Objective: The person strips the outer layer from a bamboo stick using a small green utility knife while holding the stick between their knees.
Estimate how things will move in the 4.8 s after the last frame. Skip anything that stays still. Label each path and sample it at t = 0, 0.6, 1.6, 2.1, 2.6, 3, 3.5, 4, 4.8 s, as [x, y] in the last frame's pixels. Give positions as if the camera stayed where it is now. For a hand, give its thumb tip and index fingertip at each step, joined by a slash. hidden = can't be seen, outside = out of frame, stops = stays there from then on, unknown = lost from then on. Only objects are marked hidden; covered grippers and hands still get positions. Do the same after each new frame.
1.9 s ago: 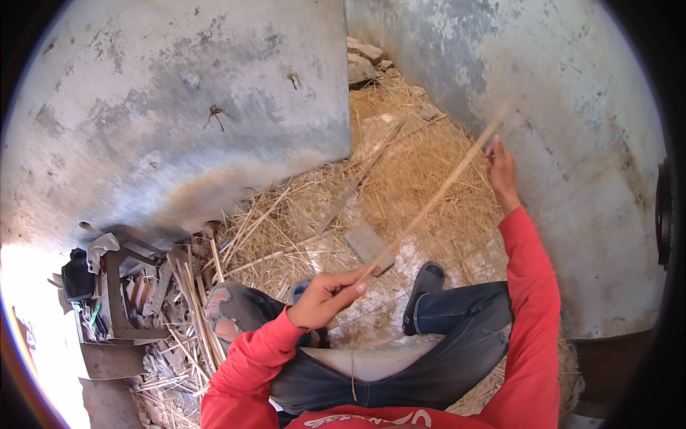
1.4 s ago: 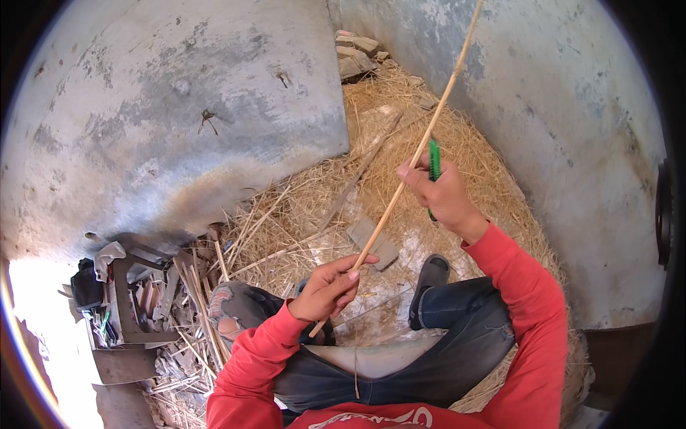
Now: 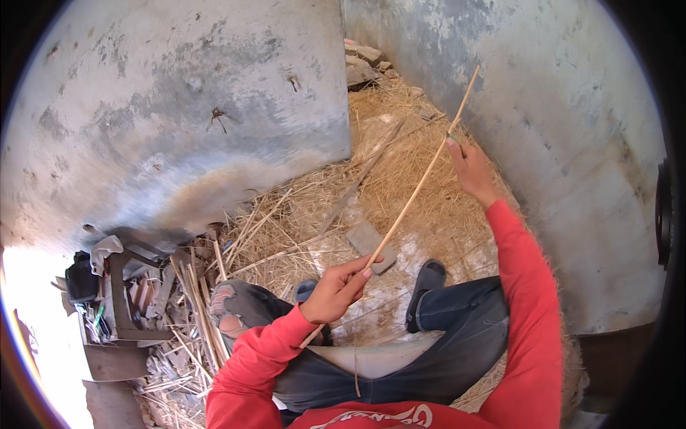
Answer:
long thin bamboo stick: [412, 199] [391, 180] [413, 204] [395, 190] [404, 196] [383, 192] [387, 193] [393, 195] [405, 198]
small green utility knife: [454, 142] [393, 206] [422, 183] [436, 172] [500, 137] [372, 246] [404, 191] [426, 166] [452, 150]
left hand: [368, 272]/[381, 258] [360, 257]/[370, 237] [364, 285]/[373, 262] [363, 268]/[366, 243] [365, 273]/[369, 249] [355, 263]/[358, 241] [354, 267]/[359, 246] [357, 266]/[366, 246] [365, 270]/[371, 250]
right hand: [448, 142]/[459, 163] [379, 213]/[392, 210] [479, 137]/[480, 153] [409, 178]/[420, 166] [481, 127]/[481, 132] [364, 256]/[376, 246] [390, 201]/[398, 192] [417, 169]/[426, 177] [439, 151]/[441, 146]

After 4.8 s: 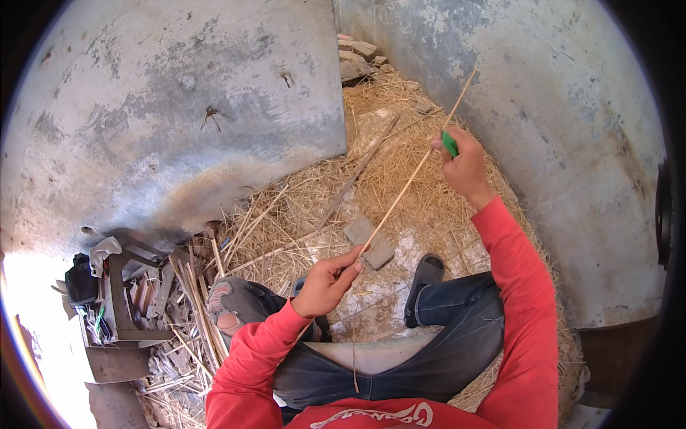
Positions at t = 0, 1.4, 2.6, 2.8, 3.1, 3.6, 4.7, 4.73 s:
long thin bamboo stick: [402, 193] [403, 195] [370, 202] [387, 197] [371, 194] [385, 197] [384, 191] [383, 191]
small green utility knife: [449, 144] [449, 148] [393, 182] [419, 160] [382, 206] [421, 154] [403, 186] [399, 194]
left hand: [361, 266]/[367, 246] [365, 267]/[366, 245] [349, 260]/[359, 244] [356, 258]/[368, 244] [343, 254]/[359, 245] [350, 258]/[366, 250] stops
right hand: [435, 145]/[438, 140] [428, 151]/[434, 164] [389, 183]/[398, 188] [411, 162]/[417, 169] [372, 213]/[377, 204] [410, 155]/[411, 158] [392, 193]/[403, 187] [389, 200]/[400, 190]

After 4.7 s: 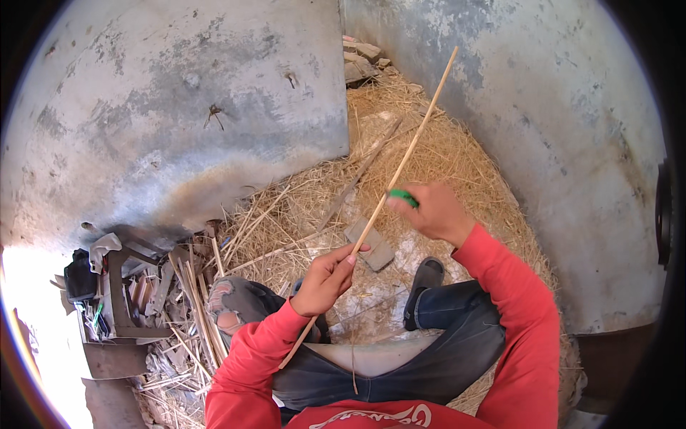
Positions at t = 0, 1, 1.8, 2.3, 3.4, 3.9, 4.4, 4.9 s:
long thin bamboo stick: [387, 193] [407, 196] [397, 198] [360, 190] [376, 192] [386, 186] [378, 184] [386, 191]
small green utility knife: [403, 196] [479, 142] [462, 151] [394, 215] [394, 216] [377, 240] [376, 212] [401, 176]
left hand: [354, 260]/[368, 248] [364, 269]/[373, 251] [360, 262]/[372, 251] [355, 253]/[358, 244] [345, 247]/[369, 249] [355, 254]/[363, 239] stops
right hand: [393, 203]/[404, 193] [455, 136]/[454, 138] [447, 148]/[457, 162] [387, 222]/[403, 217] [372, 228]/[374, 223] [375, 240]/[384, 232] [374, 221]/[382, 214] [388, 195]/[392, 190]

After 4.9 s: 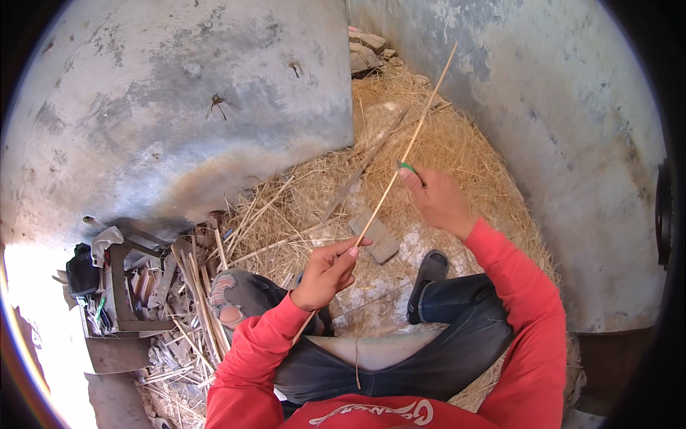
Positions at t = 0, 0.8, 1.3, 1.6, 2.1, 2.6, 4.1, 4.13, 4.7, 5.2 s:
long thin bamboo stick: [391, 183] [400, 174] [404, 173] [431, 160] [457, 149] [396, 160] [386, 214] [387, 213] [374, 214] [363, 222]
small green utility knife: [407, 167] [486, 132] [403, 196] [454, 159] [482, 149] [404, 200] [423, 187] [427, 184] [387, 230] [387, 206]
left hand: [354, 248]/[369, 239] [362, 252]/[372, 235] [366, 252]/[377, 238] [373, 262]/[384, 261] [380, 272]/[387, 266] [373, 265]/[380, 247] [362, 253]/[383, 245] [362, 253]/[384, 246] [359, 256]/[363, 228] [350, 253]/[364, 231]
right hand: [394, 187]/[398, 181] [474, 129]/[468, 145] [383, 206]/[383, 216] [433, 148]/[422, 157] [464, 132]/[453, 141] [379, 208]/[376, 210] [394, 189]/[392, 200] [398, 185]/[395, 198] [381, 232]/[391, 222] [380, 216]/[385, 203]

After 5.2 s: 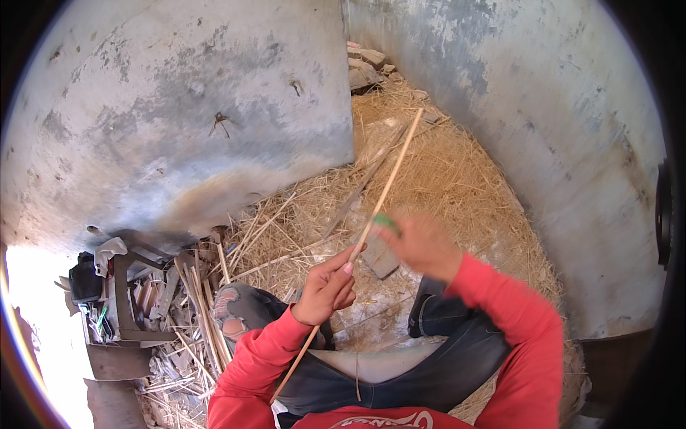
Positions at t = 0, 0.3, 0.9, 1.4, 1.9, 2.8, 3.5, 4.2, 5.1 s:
long thin bamboo stick: [362, 238] [366, 237] [391, 240] [373, 237] [372, 240] [394, 240] [371, 240] [362, 244] [356, 243]
small green utility knife: [386, 223] [373, 255] [395, 222] [413, 194] [414, 192] [474, 137] [392, 230] [390, 218] [384, 221]
left hand: [350, 269]/[363, 248] [348, 270]/[364, 252] [369, 285]/[379, 261] [353, 278]/[365, 254] [353, 279]/[365, 253] [369, 287]/[378, 261] [363, 277]/[365, 253] [360, 273]/[357, 248] [358, 276]/[353, 249]
right hand: [379, 233]/[384, 220] [374, 248]/[379, 229] [485, 142]/[484, 164] [408, 199]/[414, 199] [412, 198]/[412, 193] [475, 144]/[471, 150] [389, 230]/[398, 225] [379, 231]/[389, 231] [375, 227]/[385, 224]

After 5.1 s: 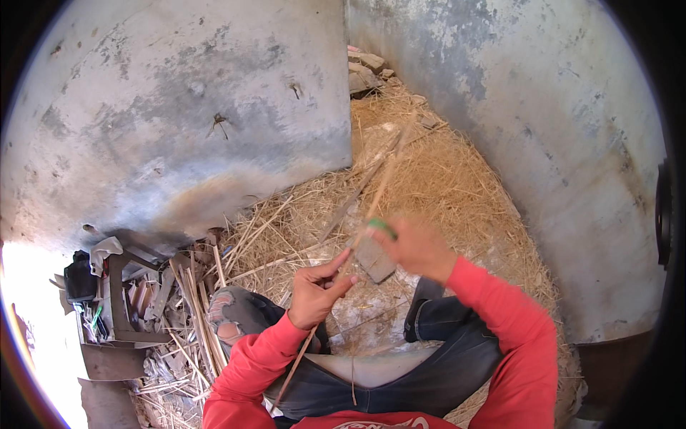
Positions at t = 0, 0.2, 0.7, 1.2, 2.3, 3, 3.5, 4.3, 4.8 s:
long thin bamboo stick: [353, 249] [359, 253] [385, 259] [367, 246] [357, 275] [345, 273] [346, 272] [356, 284] [346, 278]
small green utility knife: [382, 227] [408, 194] [395, 221] [381, 248] [416, 212] [364, 267] [407, 214] [397, 219] [392, 223]
left hand: [355, 282]/[350, 254] [358, 285]/[354, 258] [366, 299]/[368, 272] [357, 285]/[356, 258] [357, 276]/[370, 262] [351, 273]/[359, 261] [352, 272]/[361, 253] [360, 284]/[365, 258] [354, 280]/[356, 253]
right hand: [373, 233]/[382, 230] [393, 206]/[401, 207] [464, 140]/[462, 160] [379, 242]/[389, 233] [390, 221]/[395, 228] [362, 259]/[378, 251] [397, 215]/[410, 227] [453, 153]/[453, 165] [386, 225]/[398, 230]

